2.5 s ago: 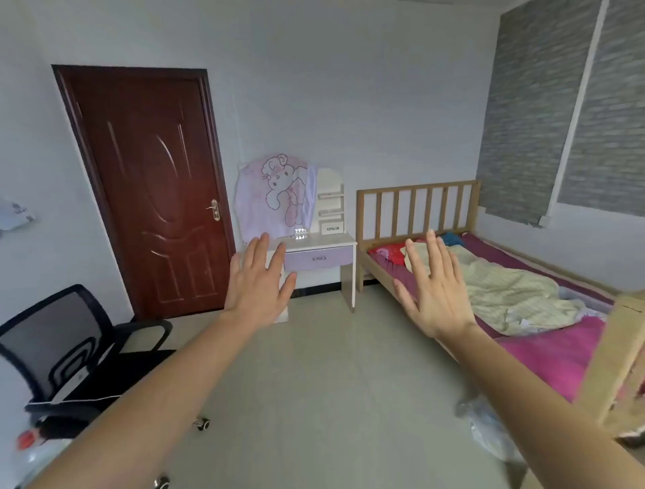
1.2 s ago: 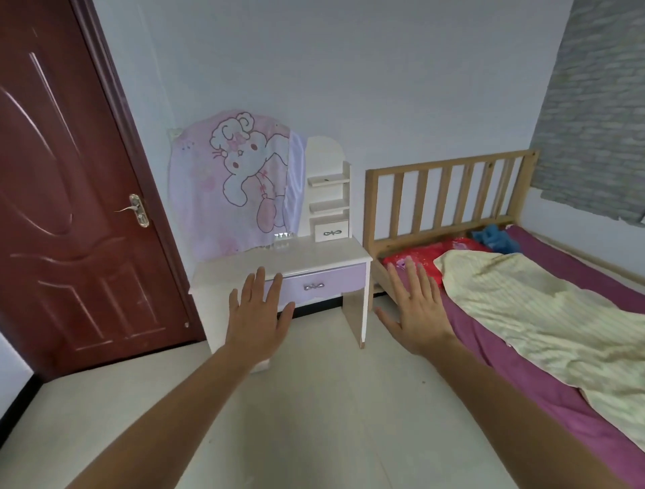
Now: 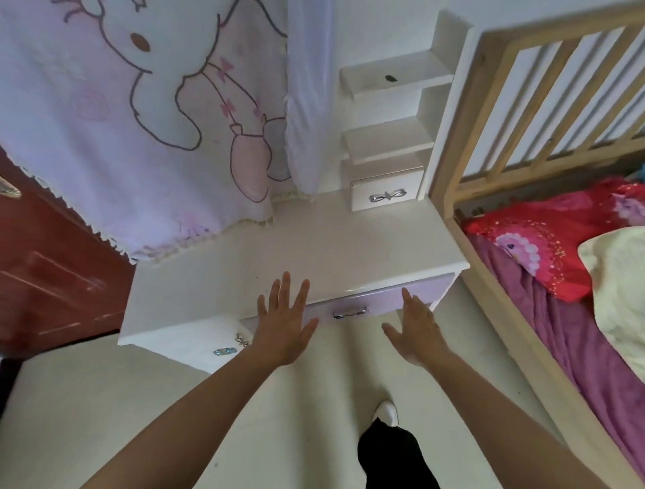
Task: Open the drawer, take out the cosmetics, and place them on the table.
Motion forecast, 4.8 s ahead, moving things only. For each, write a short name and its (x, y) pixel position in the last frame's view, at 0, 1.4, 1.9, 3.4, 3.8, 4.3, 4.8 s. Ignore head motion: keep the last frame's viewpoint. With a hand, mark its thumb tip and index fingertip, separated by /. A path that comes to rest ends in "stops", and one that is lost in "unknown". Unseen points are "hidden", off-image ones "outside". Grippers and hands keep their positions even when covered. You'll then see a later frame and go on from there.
lilac-fronted drawer: (350, 308) (357, 316) (364, 330) (365, 343) stops
stack of small clear makeup palettes: hidden hidden (297, 318) (297, 318) (304, 332) (306, 333) (298, 320)
pink compact stacked on white round case: hidden (347, 307) (347, 307) (347, 307) (347, 307) (351, 336) (339, 320)
left hand: (316, 314)/(302, 276) (315, 328)/(299, 296) (321, 358)/(315, 356) (305, 354)/(303, 353) (321, 354)/(301, 330) (315, 356)/(300, 333) (310, 344)/(288, 315)
right hand: (385, 320)/(409, 287) (355, 333)/(352, 332) (363, 359)/(357, 359) (423, 370)/(428, 360) (359, 331)/(370, 315) (350, 349)/(350, 327) (338, 335)/(335, 308)

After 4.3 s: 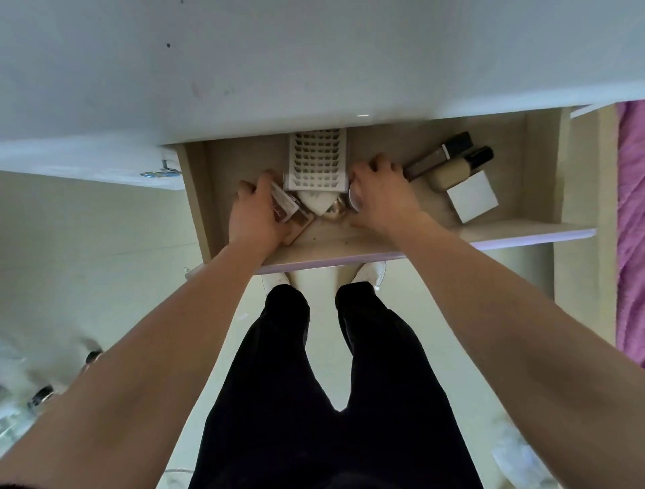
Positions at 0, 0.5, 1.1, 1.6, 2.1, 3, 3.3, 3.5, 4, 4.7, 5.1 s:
stack of small clear makeup palettes: (282, 202) (263, 197) outside outside outside stops
pink compact stacked on white round case: (357, 192) (350, 179) (189, 9) outside outside stops
tan eyeshadow palette: (297, 224) (297, 224) (297, 224) (297, 224) (297, 224) (290, 221) (250, 213) (246, 209) (228, 208) outside outside
false eyelash box: (316, 159) (316, 159) (316, 159) (316, 159) (316, 159) (320, 167) (318, 191) (292, 204) (289, 205) (83, 21) outside
left hand: (297, 219)/(274, 178) (289, 222)/(246, 158) (56, 63)/outside outside (95, 55)/(100, 40) (288, 225)/(269, 206) (255, 213)/(241, 211) (253, 211)/(238, 210) (217, 200)/(218, 205) outside outside
right hand: (352, 213)/(358, 176) (343, 212)/(346, 154) (178, 37)/outside outside (231, 7)/(254, 49) (310, 171)/(337, 166) (313, 219)/(329, 203) (285, 237)/(297, 216) (290, 248)/(290, 226) (21, 61)/(62, 29) outside

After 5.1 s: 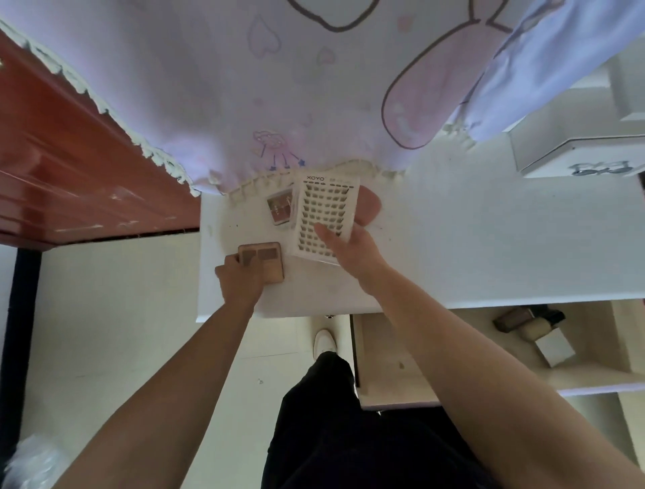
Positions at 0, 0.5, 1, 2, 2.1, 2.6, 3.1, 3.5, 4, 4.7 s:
false eyelash box: (324, 218) (380, 254) (356, 244) stops
dark rectangular foundation bottle: (519, 317) (519, 317) (519, 317) (523, 311) (520, 311) (479, 337) (401, 298) (321, 268) (317, 231) (310, 234)
jar with white square lid: (554, 347) (554, 347) (554, 347) (549, 342) (549, 340) (543, 344) (470, 294) (396, 251) (364, 229) (355, 222)
left hand: (253, 256)/(242, 259) (273, 257)/(249, 257) (375, 265)/(360, 241) (509, 329)/(502, 309) (505, 327)/(499, 311) (469, 358)/(464, 340) (399, 323)/(386, 303) (324, 289)/(310, 270) (307, 253)/(299, 228) (503, 336)/(504, 319)
right hand: (318, 224)/(321, 221) (371, 252)/(387, 260) (498, 301)/(496, 302) (544, 343)/(562, 333) (543, 347)/(561, 332) (537, 362)/(553, 344) (456, 303)/(474, 279) (407, 254)/(405, 245) (376, 233)/(383, 231) (544, 330)/(541, 334)

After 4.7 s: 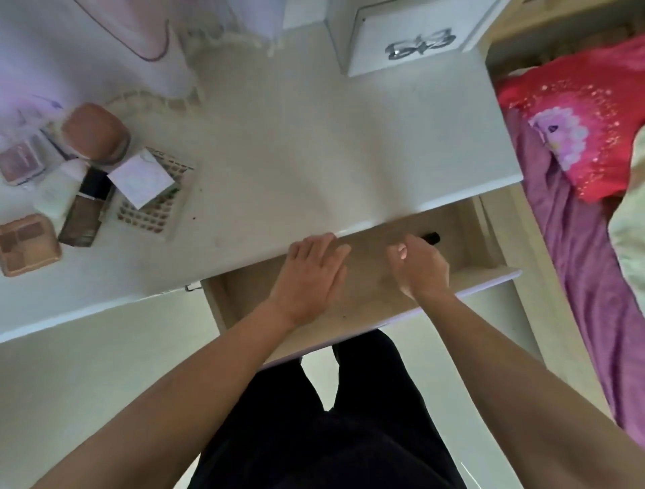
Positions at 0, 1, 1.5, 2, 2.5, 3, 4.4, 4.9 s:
lilac-fronted drawer: (363, 292) (363, 292) (363, 292) (363, 292) (363, 292) (365, 286) (373, 224) (367, 264)
beige foundation bottle with black cap: (427, 240) (366, 252) (177, 157) (160, 126) (172, 130) (172, 130) (172, 130) hidden
left hand: (340, 268)/(341, 248) (303, 265)/(297, 272) (185, 248)/(163, 217) (187, 247)/(163, 212) (302, 338)/(282, 285) (297, 347)/(298, 278) (254, 262)/(258, 220) outside
right hand: (395, 248)/(395, 253) (361, 269)/(368, 246) (175, 173)/(182, 136) (185, 149)/(175, 114) (359, 273)/(403, 252) (382, 304)/(398, 297) (349, 184)/(353, 220) (485, 23)/outside

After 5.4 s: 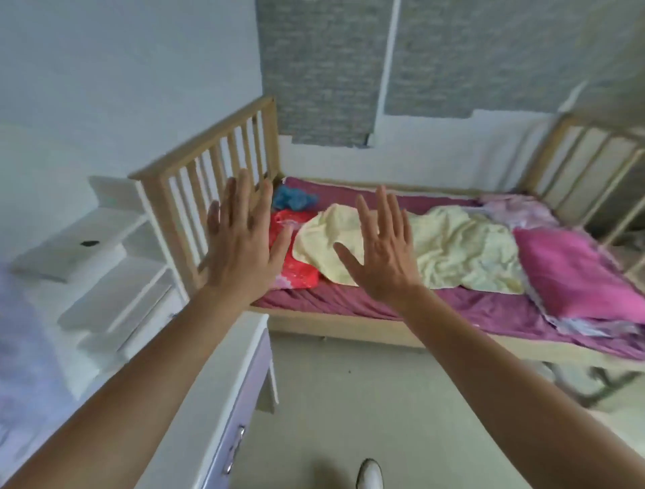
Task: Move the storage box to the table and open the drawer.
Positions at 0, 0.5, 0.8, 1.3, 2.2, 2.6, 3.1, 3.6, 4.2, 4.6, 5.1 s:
left hand: (288, 223)/(265, 186) outside outside outside unknown
right hand: (338, 242)/(362, 197) outside unknown

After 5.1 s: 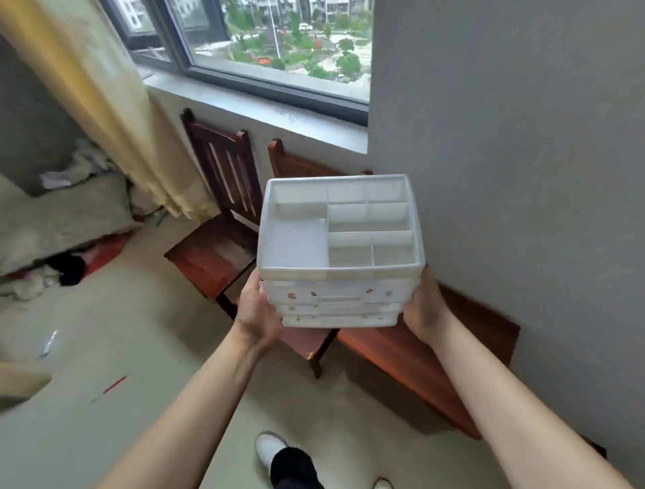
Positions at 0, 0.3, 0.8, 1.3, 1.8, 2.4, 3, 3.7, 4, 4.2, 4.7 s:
translucent white storage box: (341, 250) (103, 277) outside outside hidden hidden hidden hidden hidden hidden hidden
left hand: (276, 267)/(293, 258) outside/(47, 312) outside unknown
right hand: (402, 251)/(372, 251) (166, 259)/(141, 269) outside outside unknown

